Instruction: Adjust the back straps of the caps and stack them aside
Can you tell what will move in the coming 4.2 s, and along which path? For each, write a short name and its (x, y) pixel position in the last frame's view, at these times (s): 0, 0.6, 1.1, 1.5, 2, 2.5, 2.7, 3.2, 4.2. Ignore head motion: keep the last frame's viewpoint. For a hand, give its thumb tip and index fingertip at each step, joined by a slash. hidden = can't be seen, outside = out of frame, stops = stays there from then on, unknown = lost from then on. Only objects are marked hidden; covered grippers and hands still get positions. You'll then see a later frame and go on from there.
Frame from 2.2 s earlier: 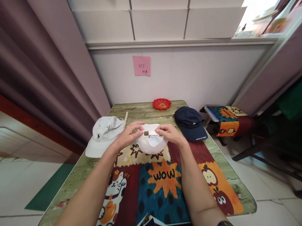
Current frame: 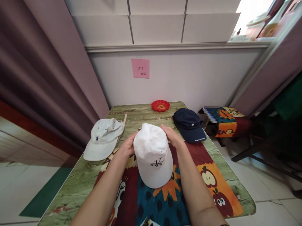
white cap with CK logo: (153, 154) (152, 152) (155, 148) (158, 151) (154, 135) (154, 141) stops
left hand: (144, 132)/(146, 133) (144, 133)/(140, 122) (144, 127)/(142, 124) (143, 129)/(143, 129) (147, 133)/(147, 134) (152, 139)/(151, 139) (151, 138)/(152, 138) (150, 138)/(152, 134) (152, 133)/(151, 135)
right hand: (160, 124)/(160, 133) (158, 139)/(157, 123) (159, 131)/(157, 130) (170, 122)/(161, 127) (166, 129)/(164, 129) (153, 138)/(153, 140) (153, 137)/(153, 139) (154, 137)/(154, 138) (152, 134)/(154, 136)

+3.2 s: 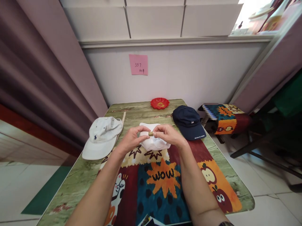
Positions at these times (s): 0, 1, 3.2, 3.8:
white cap with CK logo: (153, 137) (153, 138) (131, 121) (178, 92)
left hand: (149, 136)/(151, 133) (151, 131)/(149, 133) (118, 116)/(136, 114) (150, 144)/(151, 144)
right hand: (153, 135)/(153, 136) (151, 132)/(153, 135) (159, 125)/(149, 127) (187, 108)/(188, 104)

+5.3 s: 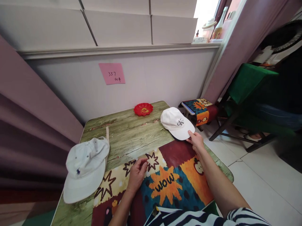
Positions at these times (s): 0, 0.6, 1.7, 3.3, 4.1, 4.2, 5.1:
white cap with polo pony logo: (86, 167) (86, 167) (86, 167) (89, 167) (96, 160) (111, 158) (143, 159)
left hand: (147, 163)/(148, 161) (147, 164)/(149, 163) (147, 163)/(148, 161) (83, 154)/(73, 153) (80, 141)/(79, 145) (92, 139)/(91, 144) (104, 155)/(123, 144)

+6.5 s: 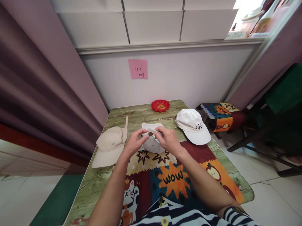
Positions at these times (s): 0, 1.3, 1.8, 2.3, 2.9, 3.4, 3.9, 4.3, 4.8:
left hand: (149, 137)/(150, 134) (150, 133)/(148, 135) (144, 133)/(142, 134) (144, 133)/(143, 133) (147, 136)/(144, 134) (147, 135)/(144, 134) (148, 135)/(145, 134) (148, 134)/(146, 133) (150, 136)/(148, 134)

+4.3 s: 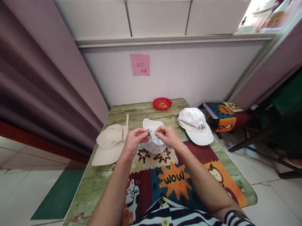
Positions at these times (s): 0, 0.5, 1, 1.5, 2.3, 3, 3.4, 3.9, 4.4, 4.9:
left hand: (150, 133)/(147, 132) (152, 136)/(150, 134) (153, 137)/(151, 134) (149, 135)/(147, 134) (146, 135)/(146, 135) (148, 137)/(149, 135) (146, 137)/(147, 133) (146, 139)/(148, 137) stops
right hand: (156, 133)/(156, 135) (154, 134)/(154, 135) (155, 135)/(155, 137) (159, 137)/(160, 140) (152, 135)/(153, 136) (150, 135)/(152, 137) (160, 136)/(161, 138) (154, 138)/(155, 138) (164, 144)/(162, 138) (156, 138)/(158, 139)

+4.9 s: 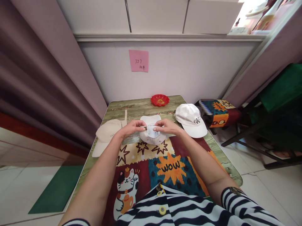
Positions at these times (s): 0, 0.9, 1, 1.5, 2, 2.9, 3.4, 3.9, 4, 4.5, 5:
white cap with polo pony logo: (152, 131) (153, 132) (153, 132) (149, 136) (152, 129) (151, 130) (141, 123) (191, 91) (193, 101) (191, 113) (192, 118)
left hand: (147, 131)/(147, 129) (142, 137)/(144, 132) (139, 132)/(141, 131) unknown
right hand: (154, 130)/(156, 131) (165, 135)/(161, 132) (164, 131)/(162, 129) (167, 113)/(157, 114) (167, 117)/(154, 114) (169, 115)/(154, 114) (159, 129)/(156, 127) (202, 105)/(203, 101) (203, 113)/(204, 110) (203, 125)/(202, 123) (204, 131)/(208, 132)

